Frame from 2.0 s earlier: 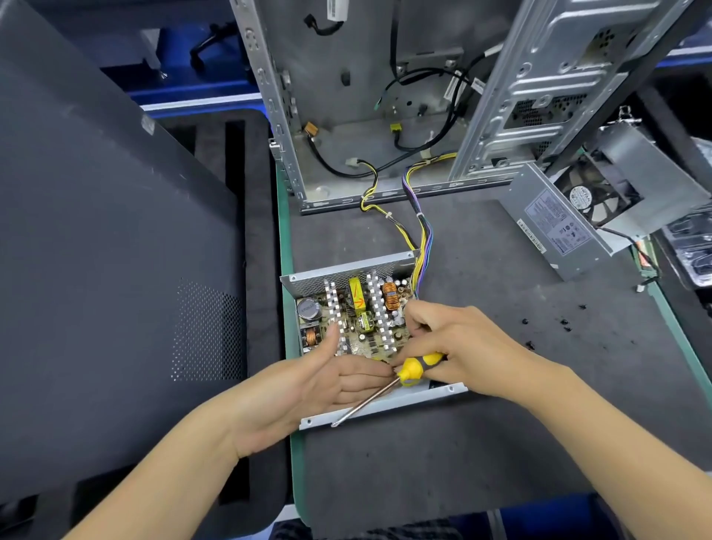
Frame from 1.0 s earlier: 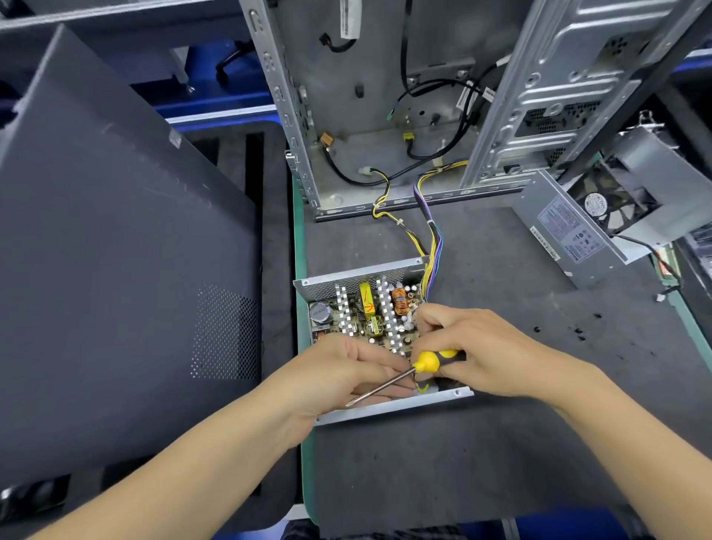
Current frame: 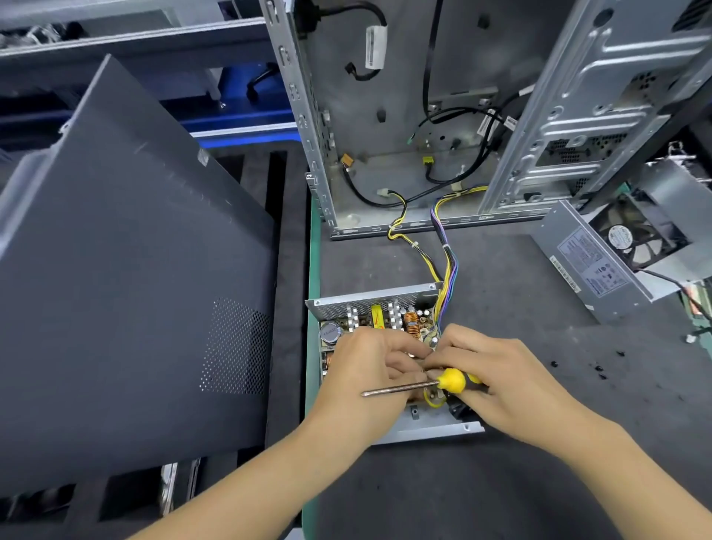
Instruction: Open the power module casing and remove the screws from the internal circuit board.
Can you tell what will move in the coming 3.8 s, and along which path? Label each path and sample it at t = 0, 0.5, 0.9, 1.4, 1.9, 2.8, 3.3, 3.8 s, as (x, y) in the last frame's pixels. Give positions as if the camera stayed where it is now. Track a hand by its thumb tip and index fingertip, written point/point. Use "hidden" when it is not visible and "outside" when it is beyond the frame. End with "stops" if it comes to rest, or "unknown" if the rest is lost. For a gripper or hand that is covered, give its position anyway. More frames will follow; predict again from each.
yellow and black screwdriver: (448, 381) (456, 386) (459, 381) (438, 340) (446, 354) (527, 383) stops
left hand: (423, 377)/(433, 359) (420, 378)/(427, 354) (421, 379)/(424, 353) (425, 400)/(437, 365) (435, 415)/(429, 394) (425, 415)/(414, 393) stops
right hand: (457, 380)/(429, 377) (437, 370)/(420, 368) (437, 373)/(411, 362) (418, 399)/(442, 379) (434, 399)/(455, 382) (504, 399)/(527, 409) stops

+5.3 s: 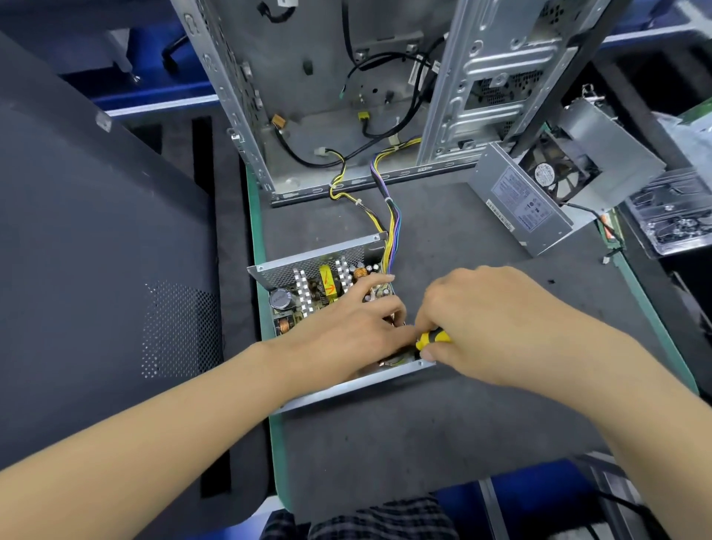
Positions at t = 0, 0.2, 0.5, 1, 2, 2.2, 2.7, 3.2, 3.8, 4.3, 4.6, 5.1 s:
yellow and black screwdriver: (426, 340) (419, 335) (409, 339) (411, 340) (398, 341) (393, 351) (385, 349) (382, 317) (376, 331) (387, 340) (394, 345) (405, 354)
right hand: (411, 331)/(407, 317) (406, 323)/(404, 305) (412, 324)/(392, 301) (407, 327)/(396, 308) (407, 326)/(384, 309) (395, 314)/(415, 314) (392, 315)/(390, 310) (344, 316)/(387, 312) (414, 307)/(359, 274) (369, 312)/(384, 311) (411, 326)/(374, 293) (406, 312)/(435, 315)

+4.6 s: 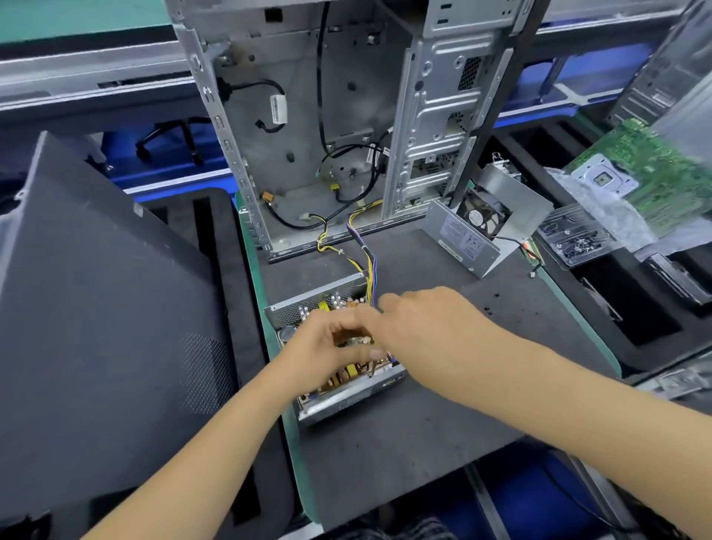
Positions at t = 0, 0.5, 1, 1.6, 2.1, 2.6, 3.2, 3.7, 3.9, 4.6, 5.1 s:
yellow and black screwdriver: (387, 344) (396, 349) (393, 329) (453, 298) (498, 276) (490, 267) (452, 242) (362, 257) (260, 293) outside outside
power supply base with circuit board and wires: (332, 346) (332, 346) (332, 346) (332, 346) (332, 346) (332, 346) (332, 346) (332, 346) (332, 346) (332, 346) outside
small black screw: hidden hidden hidden hidden (471, 296) (435, 261) (386, 211) (275, 227) (140, 292) outside outside
left hand: (384, 351)/(395, 332) (396, 358)/(401, 328) (395, 360)/(395, 329) (384, 351)/(410, 344) (437, 283)/(439, 279) (459, 291)/(453, 287) (374, 220)/(378, 224) (280, 228)/(276, 240) (184, 287)/(160, 292) outside (15, 390)/outside
right hand: (397, 327)/(368, 308) (392, 320)/(412, 317) (375, 334)/(421, 324) (397, 325)/(371, 311) (495, 269)/(519, 285) (492, 272)/(500, 291) (460, 244)/(450, 255) (369, 260)/(364, 274) (265, 299)/(263, 302) outside outside

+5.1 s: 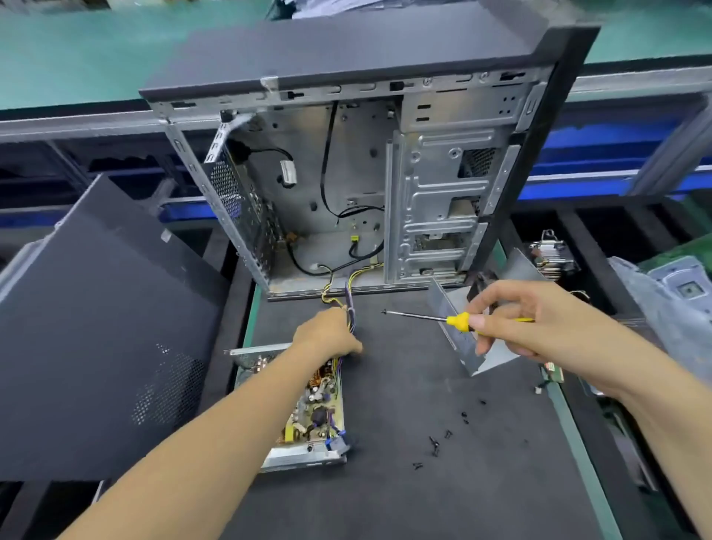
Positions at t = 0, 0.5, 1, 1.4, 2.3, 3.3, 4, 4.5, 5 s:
yellow and black screwdriver: (459, 322) (313, 346) (280, 358) (281, 367) (248, 368) (242, 364) (243, 365) (243, 367) (208, 368)
power supply base with circuit board and wires: (291, 401) (205, 403) (202, 413) (197, 411) (186, 420) (182, 421) stops
small black screw: (385, 312) (235, 341) (200, 356) (202, 369) (187, 379) hidden hidden hidden hidden
left hand: (360, 346)/(338, 335) (249, 336)/(229, 337) (252, 347)/(233, 349) (237, 351)/(225, 353) (238, 366)/(210, 366) (228, 363)/(231, 360) (229, 363)/(228, 360) (228, 363)/(225, 360) (229, 364)/(232, 359)
right hand: (466, 318)/(468, 323) (315, 342)/(318, 346) (282, 355)/(286, 357) (282, 363)/(287, 367) (244, 366)/(252, 364) (241, 360)/(241, 356) (242, 360)/(240, 353) (242, 359)/(240, 354) (229, 339)/(220, 344)

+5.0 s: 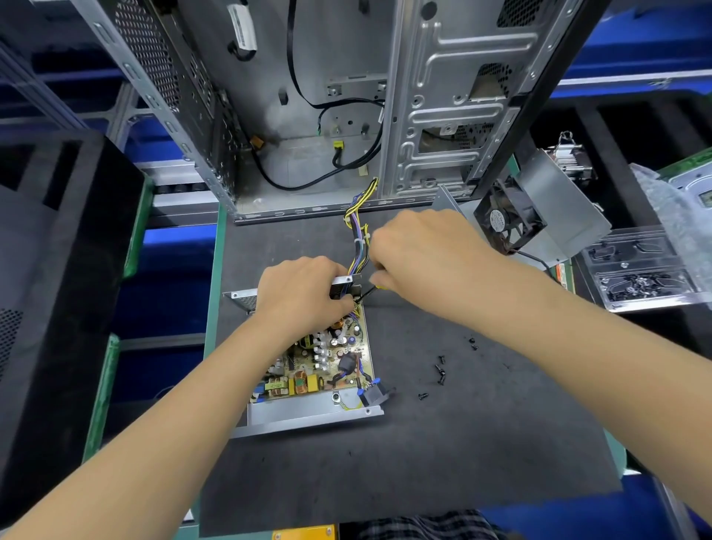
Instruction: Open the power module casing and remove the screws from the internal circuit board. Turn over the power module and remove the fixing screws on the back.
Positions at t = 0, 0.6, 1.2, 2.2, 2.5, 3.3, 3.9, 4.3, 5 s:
yellow and black screwdriver: (370, 291) (371, 281) (362, 266) (374, 270) (374, 276) (462, 265) (427, 383) (373, 359) (415, 266)
power supply base with circuit board and wires: (305, 354) (306, 354) (309, 356) (309, 356) (309, 356) (313, 358) (314, 358) (295, 393) (322, 358)
left hand: (348, 288)/(346, 283) (351, 288)/(330, 294) (378, 277)/(365, 269) (379, 276)/(383, 245) (394, 289)/(406, 267) (365, 303)/(351, 298) (376, 304)/(372, 299) (325, 381)/(301, 401) (365, 293)/(362, 318)
right hand: (382, 254)/(395, 258) (373, 269)/(362, 247) (362, 237)/(345, 222) (396, 245)/(369, 235) (339, 230)/(389, 237) (461, 264)/(504, 265) (397, 401)/(428, 419) (340, 386)/(365, 403) (385, 308)/(403, 327)

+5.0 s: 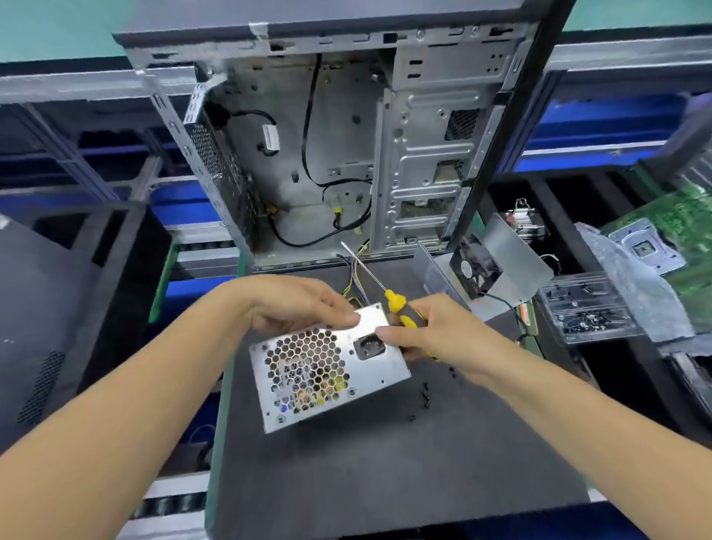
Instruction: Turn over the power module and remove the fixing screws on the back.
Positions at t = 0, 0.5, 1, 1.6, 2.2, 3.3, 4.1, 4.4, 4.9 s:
yellow and black screwdriver: (395, 301) (411, 310) (405, 312) (401, 310) (477, 336) (356, 358) (357, 381) (368, 388) (377, 398)
power supply base with circuit board and wires: (328, 365) (332, 375) (331, 374) (332, 368) (327, 359) (315, 359) (320, 357) stops
left hand: (360, 322)/(357, 344) (360, 330)/(359, 345) (351, 348)/(360, 346) (350, 347)/(359, 349) (345, 337)/(354, 340) (349, 335)/(356, 338) (338, 345)/(354, 338) stops
right hand: (375, 334)/(387, 344) (383, 338)/(391, 347) (380, 334)/(389, 348) (378, 330)/(377, 338) (463, 352)/(474, 357) (357, 349)/(352, 342) (361, 384)/(341, 342) (363, 393)/(343, 345) (373, 400)/(343, 332)

